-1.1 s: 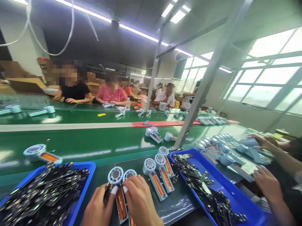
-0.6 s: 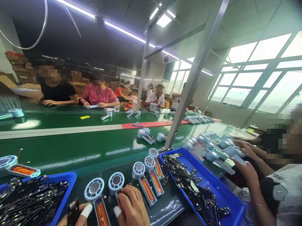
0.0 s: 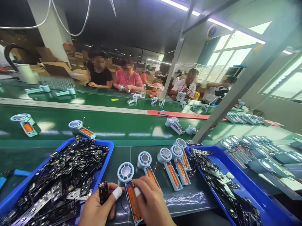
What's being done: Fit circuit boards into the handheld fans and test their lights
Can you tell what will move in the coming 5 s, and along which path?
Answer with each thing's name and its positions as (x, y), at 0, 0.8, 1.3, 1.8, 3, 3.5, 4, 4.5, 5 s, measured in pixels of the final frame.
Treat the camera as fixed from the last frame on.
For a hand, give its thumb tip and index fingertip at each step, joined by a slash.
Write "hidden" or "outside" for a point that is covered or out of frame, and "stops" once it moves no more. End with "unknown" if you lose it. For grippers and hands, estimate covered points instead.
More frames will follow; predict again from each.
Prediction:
light blue handheld fan: (130, 189) (127, 193) (127, 194) (124, 206) stops
black circuit board: (104, 195) (102, 200) (109, 205) (111, 206) (114, 204) (108, 209) (109, 212) (107, 213) (110, 215)
left hand: (121, 188)/(117, 188) (119, 187)/(117, 189) (113, 195)/(116, 197) (118, 199)/(121, 202) (120, 206)/(126, 198) (109, 209)/(111, 194) (118, 209)/(120, 200) (113, 209)/(115, 196) (112, 215)/(117, 195)
right hand: (143, 191)/(132, 184) (128, 194)/(121, 193) (131, 192)/(122, 190) (130, 193)/(123, 196) (129, 194)/(122, 194) (137, 208)/(123, 212) (127, 201)/(119, 202) (128, 198)/(119, 199) (128, 194)/(123, 201)

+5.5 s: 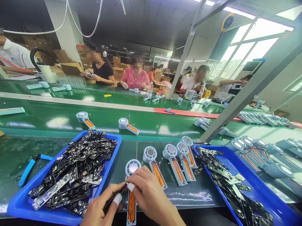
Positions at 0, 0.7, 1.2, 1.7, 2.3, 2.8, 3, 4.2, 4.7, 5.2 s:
light blue handheld fan: (132, 188) (132, 188) (132, 190) (132, 190) (129, 194) (129, 196) (131, 197) hidden (111, 185) (117, 191)
black circuit board: (115, 196) (114, 195) (115, 197) (117, 199) (115, 198) (146, 209) (146, 212) hidden (142, 195) (132, 208)
left hand: (120, 196)/(126, 185) (111, 202)/(128, 186) unknown
right hand: (134, 184)/(125, 185) (131, 186)/(128, 186) (134, 188)/(128, 188) (134, 187)/(125, 185) (130, 187)/(122, 188) (135, 184)/(134, 184) (133, 186)/(132, 190) unknown

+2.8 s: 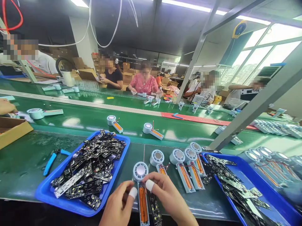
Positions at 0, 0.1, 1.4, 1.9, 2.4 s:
light blue handheld fan: (142, 190) (142, 191) hidden (128, 179) (130, 186)
black circuit board: (154, 208) (154, 211) hidden (150, 196) (140, 207)

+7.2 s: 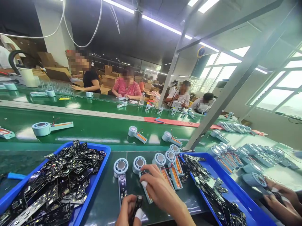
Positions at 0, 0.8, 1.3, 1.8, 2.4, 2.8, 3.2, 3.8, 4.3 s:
light blue handheld fan: (143, 178) (141, 196) (139, 198) (138, 200) stops
black circuit board: hidden (126, 198) (123, 205) (119, 211) (120, 210) (121, 213) (119, 214) (119, 207) (121, 206)
right hand: (148, 181)/(141, 184) (136, 202)/(128, 194) unknown

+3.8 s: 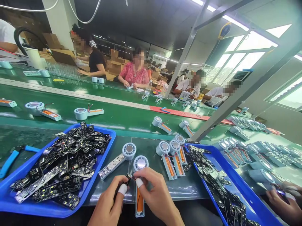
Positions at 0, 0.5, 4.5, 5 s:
left hand: (125, 186)/(129, 180) (130, 183)/(131, 191) unknown
right hand: (140, 182)/(132, 179) (138, 187)/(129, 188) (141, 181)/(133, 179) (139, 179)/(131, 177)

